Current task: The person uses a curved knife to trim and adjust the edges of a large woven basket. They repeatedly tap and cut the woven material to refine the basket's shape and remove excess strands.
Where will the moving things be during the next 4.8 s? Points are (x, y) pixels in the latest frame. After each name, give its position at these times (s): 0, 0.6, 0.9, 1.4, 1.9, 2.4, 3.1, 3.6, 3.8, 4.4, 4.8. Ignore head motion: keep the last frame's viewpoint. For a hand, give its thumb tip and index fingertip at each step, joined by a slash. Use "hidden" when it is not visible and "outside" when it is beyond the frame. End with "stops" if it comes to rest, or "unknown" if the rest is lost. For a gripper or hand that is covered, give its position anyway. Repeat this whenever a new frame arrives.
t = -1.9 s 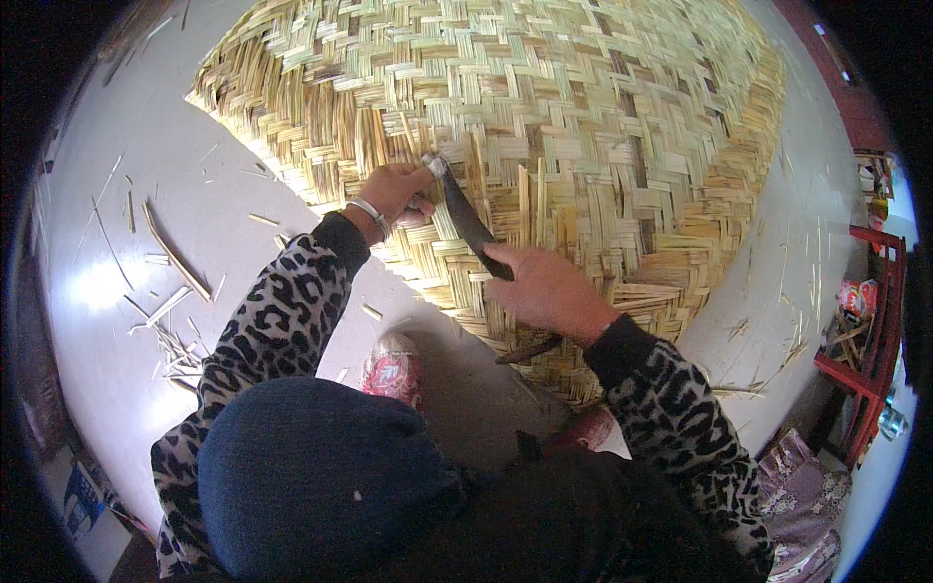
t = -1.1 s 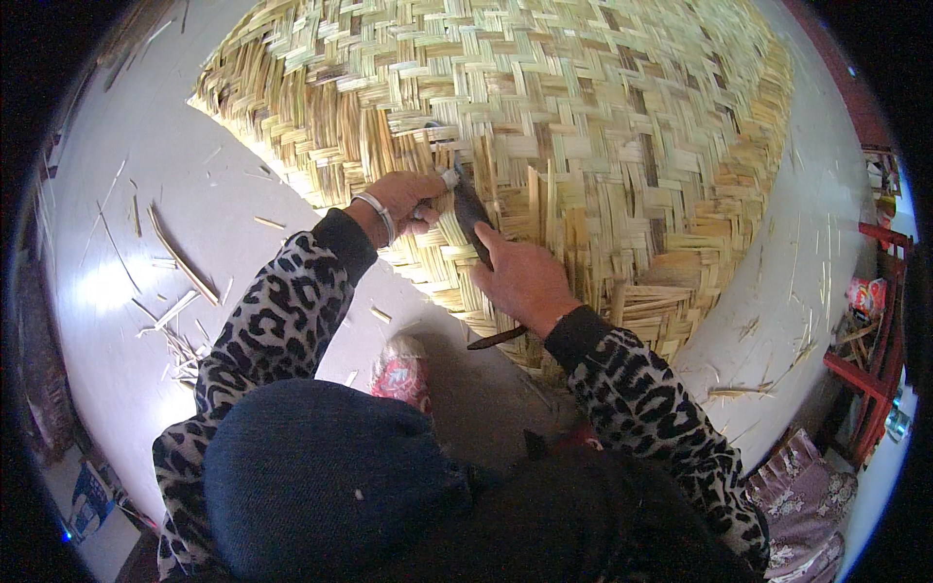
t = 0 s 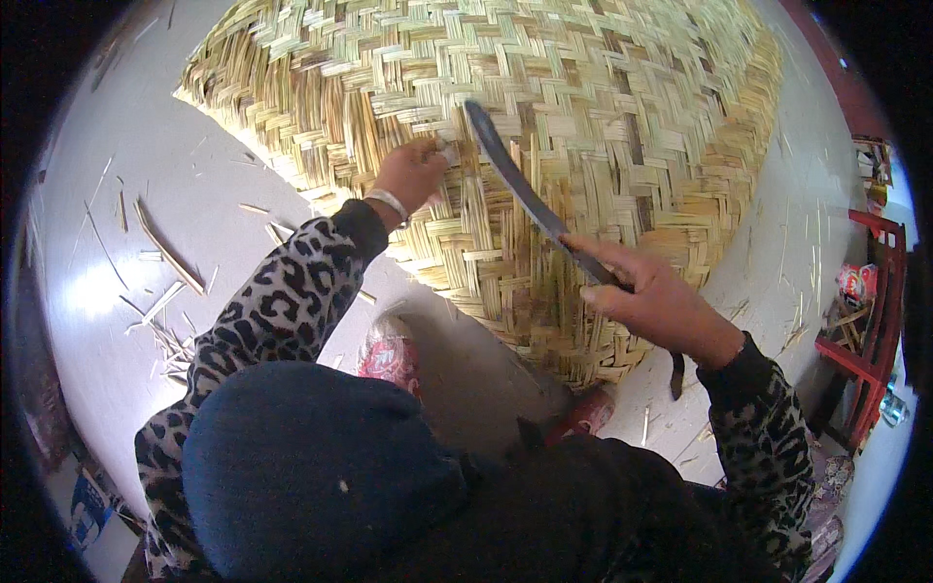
curved dark metal knife: (545, 219) (499, 253) (505, 248) (485, 251) (485, 227) (494, 223) (478, 210) (563, 259) (545, 249) (516, 245) (506, 242)
left hand: (449, 155)/(443, 167) (457, 200)/(458, 207) (451, 198)/(453, 206) (438, 188)/(446, 192) (443, 188)/(443, 197) (444, 170)/(451, 186) (450, 181)/(440, 191) (457, 156)/(447, 155) (470, 175)/(466, 182) (458, 180)/(456, 197) (447, 178)/(449, 194)
right hand: (589, 298)/(565, 239) (547, 316)/(524, 279) (555, 307)/(527, 271) (525, 290)/(492, 262) (519, 261)/(500, 246) (519, 268)/(516, 237) (486, 252)/(492, 223) (597, 337)/(585, 285) (577, 313)/(565, 266) (539, 299)/(536, 264) (529, 292)/(524, 256)

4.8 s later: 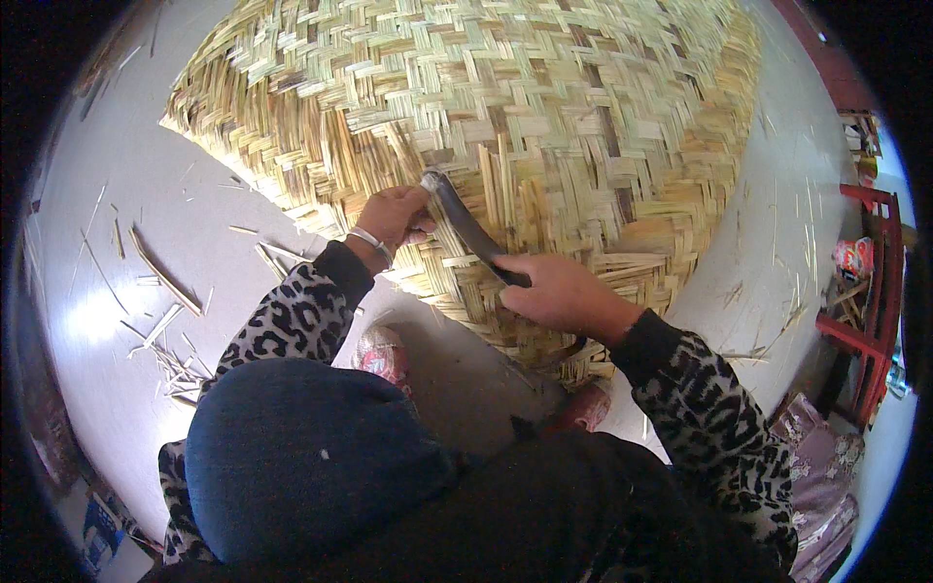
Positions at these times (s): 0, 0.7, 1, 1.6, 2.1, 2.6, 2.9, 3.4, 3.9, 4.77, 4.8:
curved dark metal knife: (483, 245) (470, 238) (471, 232) (479, 229) (514, 252) (639, 243) (626, 242) (607, 194) (580, 270) (519, 266) (515, 263)
left hand: (423, 187)/(427, 202) (442, 206)/(437, 218) (446, 206)/(442, 218) (450, 221)/(428, 227) (444, 223)/(428, 224) (443, 212)/(429, 214) (425, 181)/(408, 179) (485, 211)/(481, 216) (458, 218)/(453, 226) (459, 207)/(464, 215) (459, 204)/(464, 213)
right hand: (507, 292)/(502, 258) (476, 279)/(481, 239) (478, 279)/(481, 237) (494, 279)/(495, 238) (544, 306)/(536, 261) (685, 325)/(678, 264) (655, 314)/(648, 259) (623, 241)/(599, 176) (612, 335)/(589, 279) (551, 313)/(541, 277) (545, 312)/(538, 275)

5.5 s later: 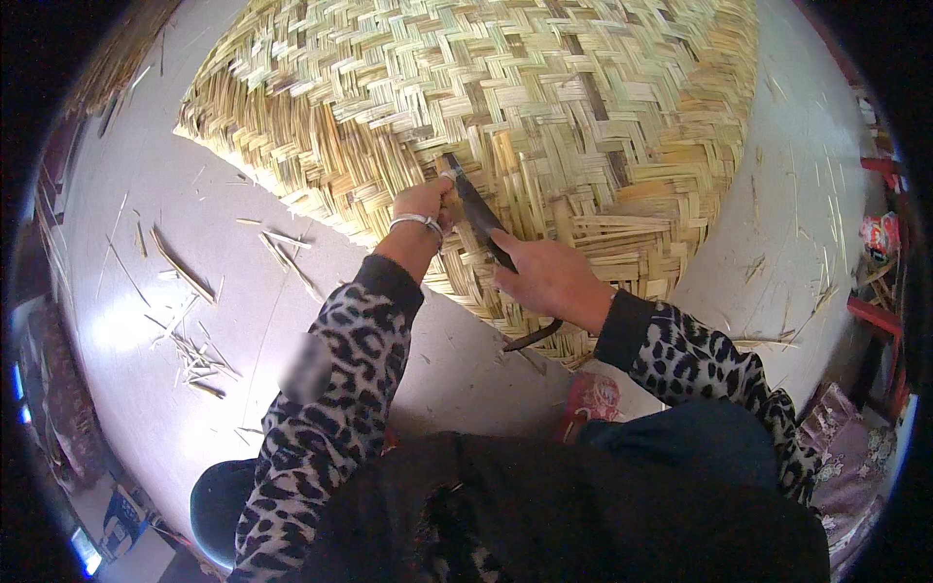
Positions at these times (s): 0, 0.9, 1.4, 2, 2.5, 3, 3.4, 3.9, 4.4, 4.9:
curved dark metal knife: (483, 222) (563, 228) (545, 256) (527, 249) (509, 244) (508, 238) (509, 233) (578, 258) (566, 274) (547, 293)
left hand: (447, 177)/(445, 192) (443, 164)/(437, 167) (491, 216)/(486, 222) (475, 215)/(473, 222) (464, 192)/(468, 203) (479, 213)/(475, 231) (475, 209)/(466, 222) (469, 200)/(450, 205) (521, 238)/(517, 239) (497, 229)/(498, 238)
right hand: (502, 276)/(505, 245) (612, 307)/(589, 247) (598, 328)/(572, 271) (563, 296)/(547, 261) (521, 293)/(524, 256) (517, 287)/(514, 245) (525, 291)/(519, 246) (632, 327)/(609, 279) (619, 341)/(590, 287) (595, 343)/(569, 304)

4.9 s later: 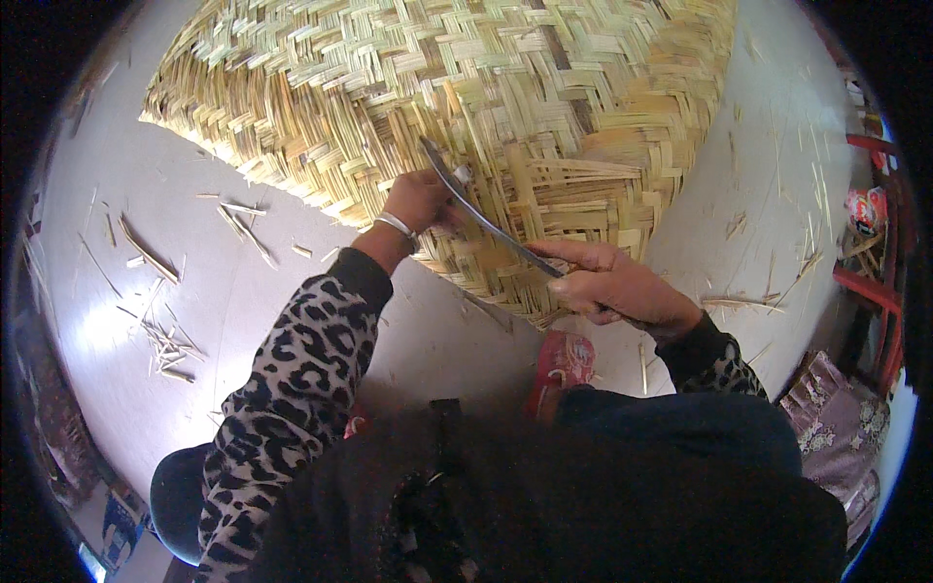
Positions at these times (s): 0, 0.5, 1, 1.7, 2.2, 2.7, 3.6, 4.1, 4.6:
curved dark metal knife: (503, 238) (504, 208) (489, 204) (487, 203) (498, 202) (577, 196) (544, 185) (531, 191) (547, 193)
left hand: (454, 181)/(456, 191) (445, 177)/(449, 183) (447, 156)/(447, 170) (442, 174)/(439, 186) (452, 186)/(426, 194) (443, 154)/(433, 154) (460, 118)/(435, 106) (458, 138)/(448, 136) (443, 212)/(439, 204)
right hand: (557, 288)/(528, 250) (539, 249)/(518, 215) (502, 257)/(502, 217) (508, 254)/(503, 216) (524, 259)/(515, 215) (616, 273)/(597, 209) (599, 231)/(579, 194) (585, 227)/(565, 197) (589, 248)/(571, 207)

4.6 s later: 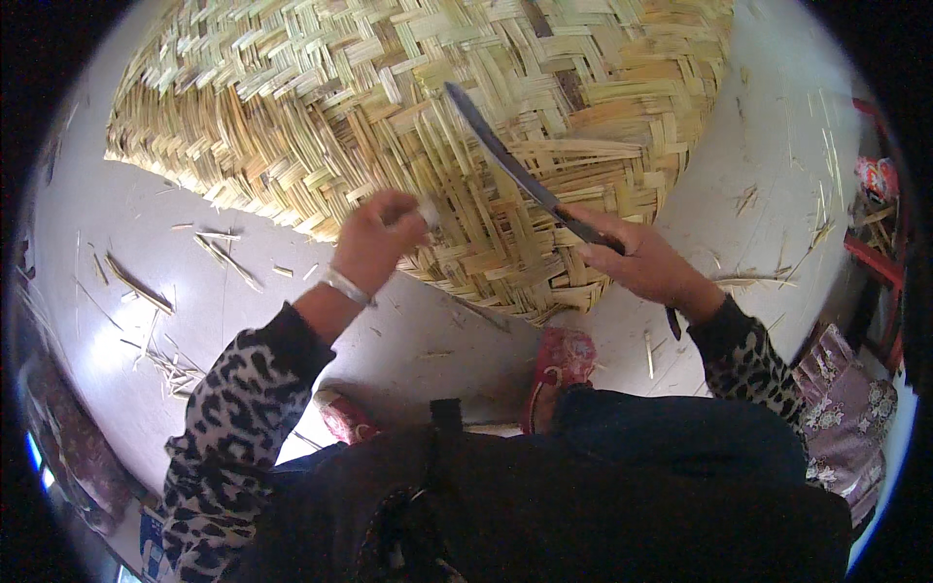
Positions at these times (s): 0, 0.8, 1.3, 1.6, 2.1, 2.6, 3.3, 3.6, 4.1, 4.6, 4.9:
curved dark metal knife: (534, 187) (519, 236) (511, 235) (501, 221) (508, 227) (507, 222) (498, 202) (498, 203) (499, 204) (588, 236) (570, 215)
left hand: (419, 217)/(416, 205) (443, 187)/(442, 208) (429, 175)/(428, 195) (433, 176)/(428, 194) (441, 183)/(432, 205) (453, 196)/(442, 202) (453, 184)/(447, 188) (450, 185)/(439, 200) (454, 184)/(446, 205) (443, 193)/(422, 199) (472, 191)/(473, 186)
right hand: (584, 249)/(562, 200) (573, 296)/(547, 250) (555, 296)/(542, 249) (533, 281)/(528, 235) (553, 281)/(546, 253) (546, 280)/(535, 233) (525, 252)/(513, 208) (523, 250)/(510, 206) (526, 251)/(510, 206) (647, 305)/(622, 252) (610, 291)/(591, 230)

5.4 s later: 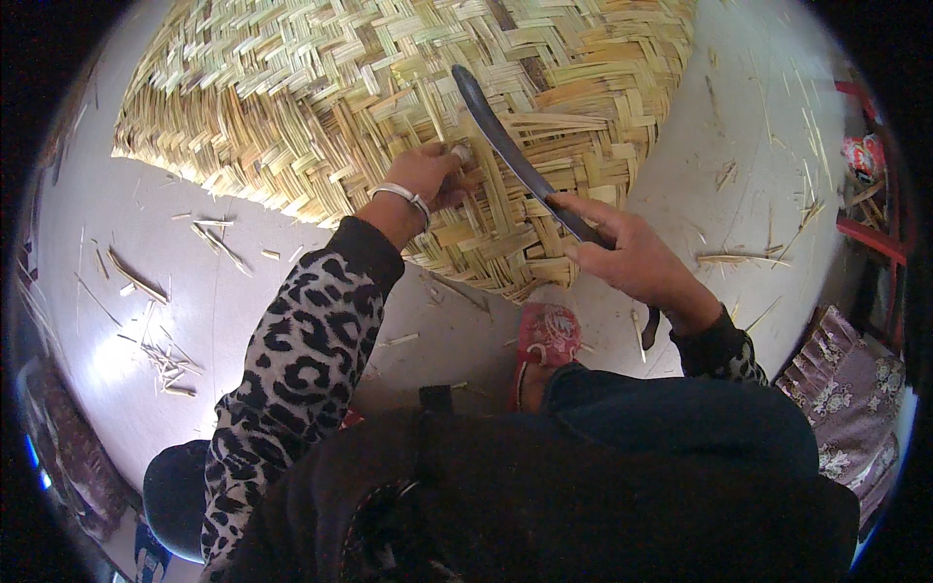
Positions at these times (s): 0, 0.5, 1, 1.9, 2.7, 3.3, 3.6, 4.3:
curved dark metal knife: (535, 182) (535, 163) (514, 221) (496, 201) (488, 212) (475, 179) (474, 174) (519, 201)
left hand: (464, 162)/(464, 163) (457, 165)/(452, 178) (454, 195)/(445, 204) (436, 163)/(442, 177) (436, 166)/(442, 179) (442, 163)/(443, 176) (463, 207)/(458, 218) (458, 199)/(436, 198)
right hand: (579, 254)/(555, 200) (588, 252)/(559, 184) (572, 286)/(545, 244) (539, 256)/(519, 217) (514, 272)/(510, 228) (497, 243)/(488, 195) (497, 242)/(490, 198) (557, 262)/(538, 212)

